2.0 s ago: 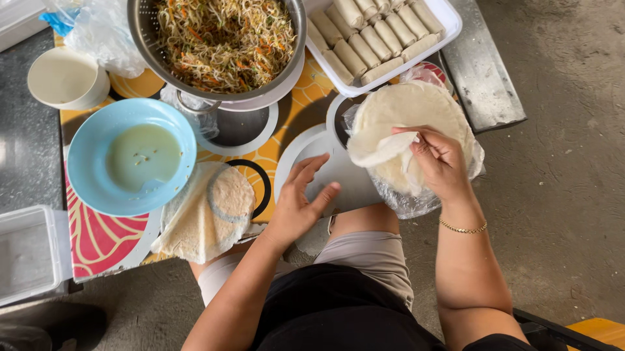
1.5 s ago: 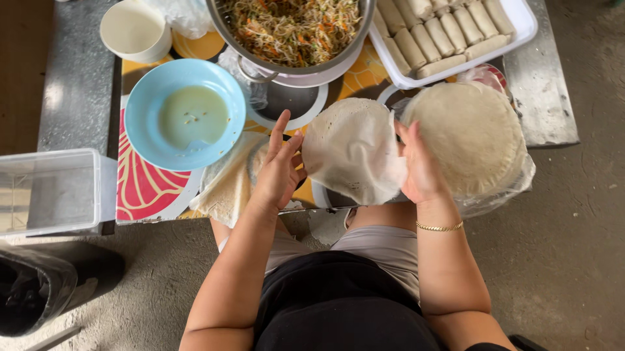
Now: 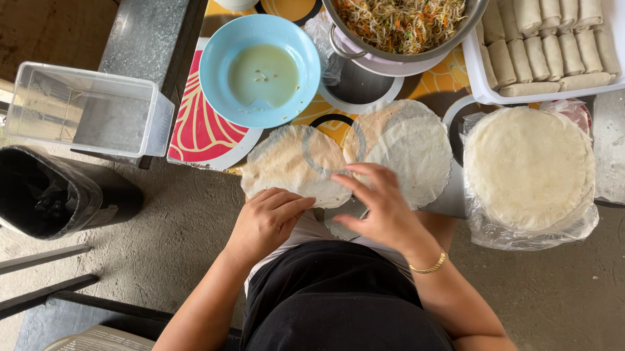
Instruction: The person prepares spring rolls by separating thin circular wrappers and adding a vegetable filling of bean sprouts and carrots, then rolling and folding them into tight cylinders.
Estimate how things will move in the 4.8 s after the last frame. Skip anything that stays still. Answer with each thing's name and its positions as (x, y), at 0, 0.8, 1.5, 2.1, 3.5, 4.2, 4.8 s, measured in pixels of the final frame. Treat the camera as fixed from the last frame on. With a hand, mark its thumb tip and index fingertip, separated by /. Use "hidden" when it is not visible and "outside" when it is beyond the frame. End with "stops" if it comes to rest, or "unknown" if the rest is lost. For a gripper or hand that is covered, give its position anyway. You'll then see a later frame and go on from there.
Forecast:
torn spring roll wrapper: (296, 166) (331, 212) (303, 233) (244, 182) (349, 192) (385, 169) (386, 166)
left hand: (301, 212)/(310, 199) (352, 205)/(366, 207) (315, 225)/(315, 239) (241, 149)/(243, 131) (312, 169)/(340, 138) (348, 153)/(359, 141) (350, 152)/(357, 135)
right hand: (337, 217)/(335, 182) (363, 164)/(349, 164) (318, 230)/(330, 229) (297, 152)/(307, 121) (373, 186)/(375, 159) (427, 160)/(425, 145) (381, 38)/(392, 6)

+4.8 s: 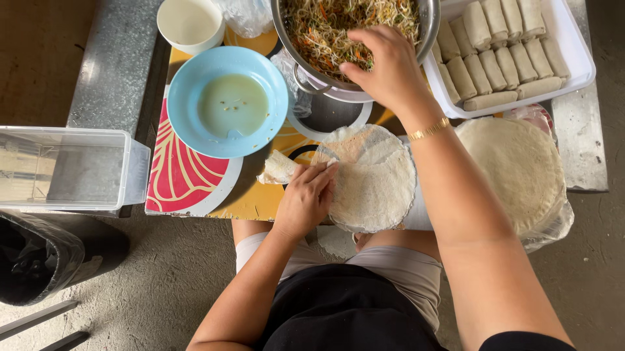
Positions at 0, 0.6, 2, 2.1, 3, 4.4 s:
portion of bean sprout filling: hidden (348, 42) (391, 8) (396, 12) (364, 189) (371, 191)
left hand: (332, 180)/(336, 163) (334, 183)/(334, 164) (331, 184)/(334, 168) (331, 184)/(333, 167) (366, 210)/(370, 165) (364, 219)/(373, 168)
right hand: (346, 68)/(352, 38) (344, 52)/(347, 34) (393, 7)/(402, 6) (400, 11)/(410, 17) (376, 190)/(375, 180) (390, 77)/(391, 76)

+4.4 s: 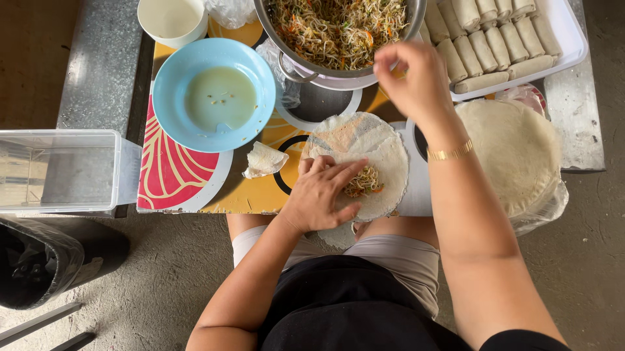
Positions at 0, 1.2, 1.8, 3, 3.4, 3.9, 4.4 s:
portion of bean sprout filling: (361, 180) (346, 184) (360, 184) (356, 182) (359, 183) (361, 179) (360, 171)
left hand: (356, 208)/(363, 157) (331, 168)/(336, 153) (354, 203)/(353, 172) (320, 165)/(329, 152) (348, 187)/(352, 172) (339, 218)/(348, 206) (343, 182)/(341, 177)
right hand: (376, 63)/(378, 61) (350, 186)/(349, 178) (376, 186)/(375, 173) (375, 84)/(376, 88) (367, 178)/(361, 168) (379, 219)/(383, 207) (389, 184)/(391, 181)

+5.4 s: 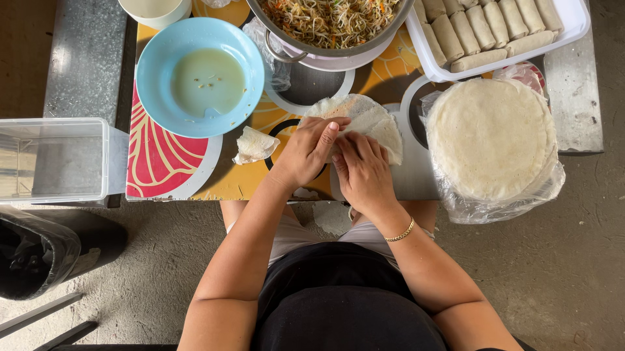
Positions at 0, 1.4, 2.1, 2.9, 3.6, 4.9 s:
thin round spring roll wrapper: (357, 129) (345, 141) (360, 139) (363, 142) (349, 136) (347, 138)
left hand: (337, 125)/(348, 119) (311, 186)/(309, 159) (333, 178)/(344, 164) (356, 183)/(361, 160) (342, 189)/(360, 148) (337, 165)/(344, 139)
right hand: (334, 156)/(339, 137) (328, 176)/(333, 162) (350, 169)/(362, 134) (381, 173)/(381, 169) (359, 181)/(361, 177) (357, 165)/(356, 143)

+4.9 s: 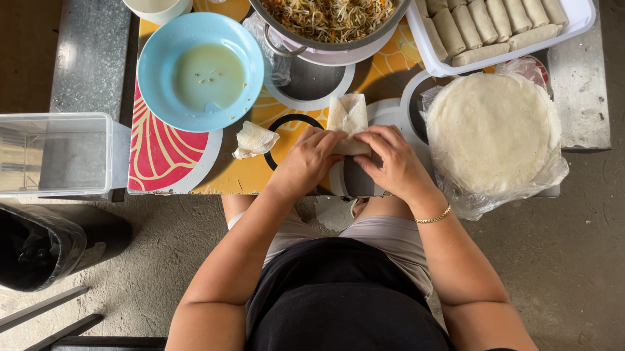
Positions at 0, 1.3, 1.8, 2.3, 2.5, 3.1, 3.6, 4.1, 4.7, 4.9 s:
thin round spring roll wrapper: (348, 132) (360, 136) (351, 152) (349, 149) (344, 149) (348, 147) (344, 142) (352, 139) (346, 137) (352, 152)
left hand: (338, 159)/(345, 133) (343, 163)/(346, 146) (340, 169)/(345, 143) (335, 170)/(346, 145) (337, 170)/(345, 146) (328, 165)/(348, 141) (332, 136)/(333, 133) (335, 152)/(350, 127) (349, 133)/(356, 127) (346, 134)/(362, 150)
right hand: (359, 160)/(358, 138) (251, 116)/(240, 88) (305, 118)/(291, 94) (354, 162)/(343, 116) (341, 166)/(322, 119) (352, 170)/(356, 144) (358, 133)/(362, 136) (357, 149)/(358, 133) (365, 148)/(357, 129) (375, 153)/(369, 140)

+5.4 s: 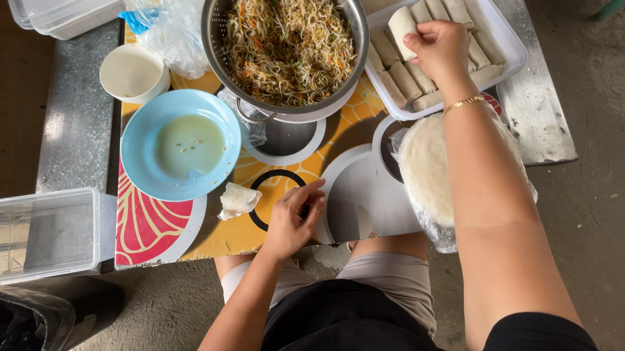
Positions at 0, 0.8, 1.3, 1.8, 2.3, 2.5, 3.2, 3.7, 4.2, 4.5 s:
thin round spring roll wrapper: hidden (448, 169) (463, 170) (470, 170) (484, 159) (460, 166) (375, 204) (335, 210) (339, 225) (339, 234)
left hand: (322, 201)/(322, 181) (323, 201)/(325, 187) (351, 206)/(353, 193) (434, 168)/(426, 144) (456, 193)/(466, 173) (446, 200)/(449, 188) (327, 191)/(320, 171) (306, 201)/(324, 185) (320, 210)/(344, 205) (305, 207)/(332, 204)
right hand: (406, 36)/(412, 29) (427, 106)/(430, 106) (427, 168)/(429, 165) (443, 172)/(441, 170) (499, 169)/(498, 164) (487, 174)/(481, 172) (419, 173)/(415, 167) (333, 233)/(316, 221) (370, 243)/(374, 215) (387, 253)/(354, 209)

